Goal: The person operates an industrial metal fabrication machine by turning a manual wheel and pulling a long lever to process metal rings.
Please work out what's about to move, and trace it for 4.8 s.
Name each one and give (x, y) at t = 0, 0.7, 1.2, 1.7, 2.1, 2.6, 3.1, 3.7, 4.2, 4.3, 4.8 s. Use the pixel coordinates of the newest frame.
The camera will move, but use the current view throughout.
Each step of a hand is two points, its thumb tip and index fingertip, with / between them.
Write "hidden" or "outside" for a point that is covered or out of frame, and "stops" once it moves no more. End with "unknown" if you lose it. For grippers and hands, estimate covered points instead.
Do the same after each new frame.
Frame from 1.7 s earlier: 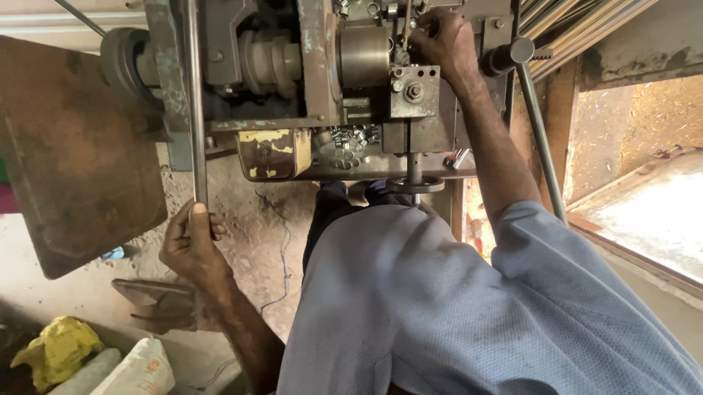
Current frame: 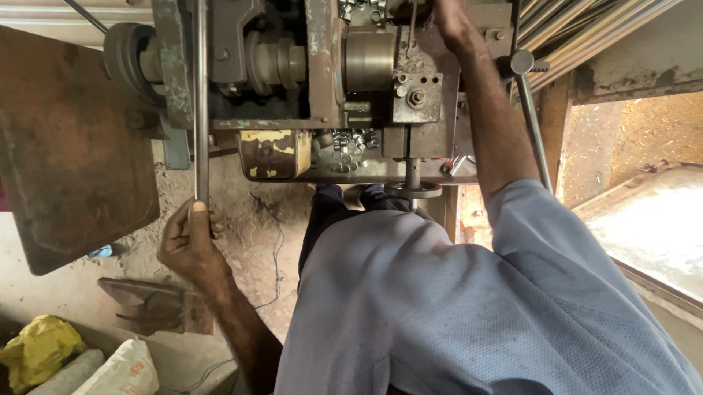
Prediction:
long steel lever with knob end: (201, 110) (196, 111) (190, 118) (188, 120) (192, 108) (183, 112) (177, 129) (179, 150) (170, 153) (167, 154) (152, 161)
dark feed lever with round hub: (534, 132) (534, 132) (512, 154) (512, 59) (543, 140) (545, 147) (553, 170) (534, 168) (548, 177) (550, 177) (554, 176)
left hand: (197, 206)/(196, 200) (194, 208)/(193, 202) (186, 201)/(185, 195) (208, 215)/(208, 207) (237, 238)/(233, 211) (233, 244)/(233, 219) (219, 251)/(224, 238) (207, 244)/(209, 211) (193, 244)/(204, 207) (190, 245)/(201, 208) (179, 253)/(187, 214)
right hand: outside (479, 36)/(480, 22) (463, 64)/(474, 57) (489, 68)/(516, 53) (502, 97)/(510, 65) (516, 78)/(508, 61) (525, 105)/(527, 77) (511, 114)/(521, 129) (515, 120)/(527, 134) (516, 119)/(528, 134) (511, 111)/(534, 127)

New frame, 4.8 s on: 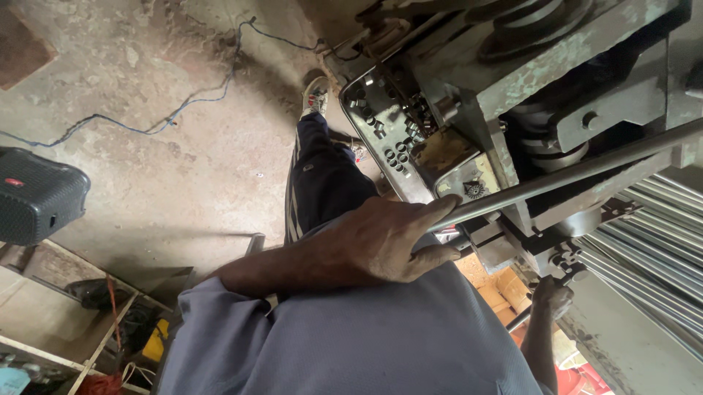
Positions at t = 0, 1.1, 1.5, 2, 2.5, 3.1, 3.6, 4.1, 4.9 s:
long steel lever with knob end: (566, 177) (566, 179) (566, 179) (566, 173) (563, 174) (564, 175) (564, 174) (566, 173) (553, 167)
left hand: (451, 263)/(456, 198) (456, 260)/(457, 194) (455, 258)/(456, 195) (455, 256)/(458, 191) (456, 257)/(458, 193) (457, 257)/(458, 192) (455, 256)/(458, 191) (458, 256)/(460, 190) (449, 241)/(460, 184)
right hand: (552, 268)/(544, 282) (558, 276)/(545, 282) (559, 270)/(547, 281) (560, 274)/(549, 280) (560, 277)/(551, 284) (563, 276)/(553, 284) (560, 278)/(548, 284) (561, 277)/(548, 282) (558, 272)/(548, 277)

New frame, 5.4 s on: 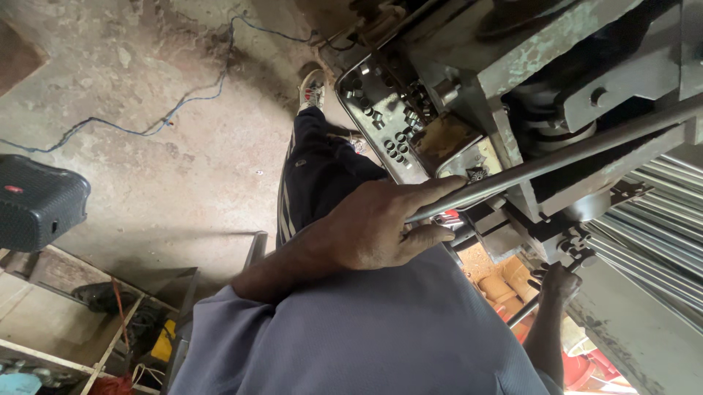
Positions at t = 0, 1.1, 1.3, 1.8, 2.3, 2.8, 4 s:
long steel lever with knob end: (555, 160) (561, 166) (565, 177) (578, 185) (577, 180) (577, 176) (590, 252)
dark feed lever with round hub: (528, 307) (528, 310) (530, 314) (533, 320) (536, 323) (531, 320) (551, 242)
left hand: (449, 241)/(462, 178) (452, 246)/(473, 178) (453, 254)/(474, 186) (457, 255)/(475, 194) (461, 239)/(486, 189) (460, 230)/(487, 183) (450, 275)/(460, 238)
right hand: (562, 256)/(548, 264) (554, 263)/(542, 267) (559, 261)/(547, 268) (563, 265)/(555, 274) (568, 265)/(562, 273) (565, 261)/(560, 268) (547, 229)/(537, 249)

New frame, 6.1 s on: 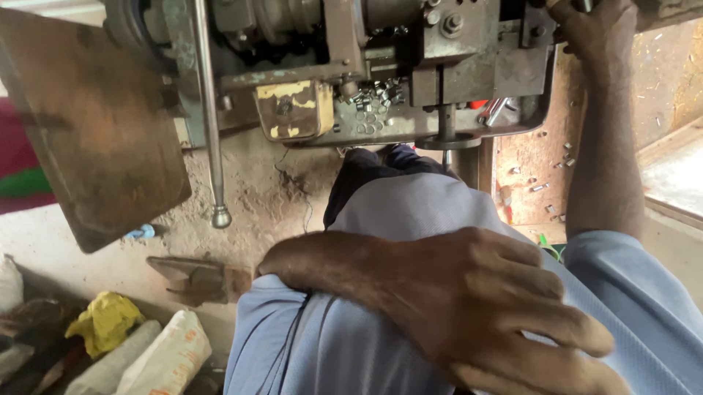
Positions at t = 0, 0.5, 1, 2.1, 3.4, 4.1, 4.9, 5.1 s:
long steel lever with knob end: (208, 99) (208, 99) (208, 99) (160, 15) (154, 21) (173, 36) (182, 51) (185, 57)
dark feed lever with round hub: (585, 5) hidden hidden (584, 77) stops
metal handwheel: (447, 142) (447, 142) (447, 142) (447, 142) hidden (418, 116) (433, 116) (430, 115)
left hand: (553, 386)/(594, 366) (476, 352)/(461, 313) (610, 388)/(613, 340) (210, 147)/(213, 153) (211, 137)/(215, 137) (205, 140)/(187, 130) (210, 148)/(194, 144) (212, 148)/(195, 142)

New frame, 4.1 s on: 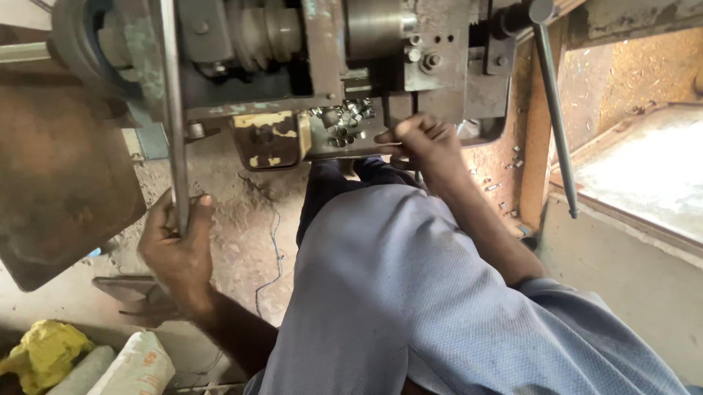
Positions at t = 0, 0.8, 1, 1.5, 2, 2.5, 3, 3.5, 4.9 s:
long steel lever with knob end: (174, 104) (188, 120) (192, 126) (190, 122) (151, 111) (137, 75) (111, 79) stops
metal handwheel: (415, 160) (430, 165) (429, 165) (425, 173) (417, 171) stops
left hand: (207, 203)/(184, 192) (214, 212)/(195, 209) (217, 212)/(196, 207) (167, 234)/(169, 223) (55, 282)/(62, 241) (34, 264)/(55, 246) outside/(21, 242) outside/(26, 244) outside/(20, 243)
right hand: (390, 129)/(391, 133) (462, 130)/(453, 136) (445, 135)/(440, 140) (438, 168)/(451, 166) (438, 192)/(438, 178) (394, 179)/(390, 168) (386, 176)/(392, 170) (397, 181)/(395, 178) (468, 150)/(437, 161)

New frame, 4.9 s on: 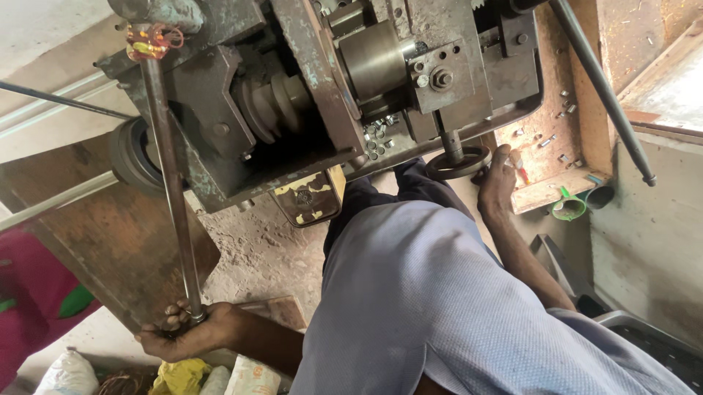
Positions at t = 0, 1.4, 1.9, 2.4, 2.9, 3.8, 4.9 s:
right hand: (509, 147)/(477, 157) (508, 138)/(479, 168) (462, 164)/(457, 164) (452, 167)/(443, 164) (463, 167)/(461, 166) (510, 143)/(485, 164) (460, 186)/(452, 191)

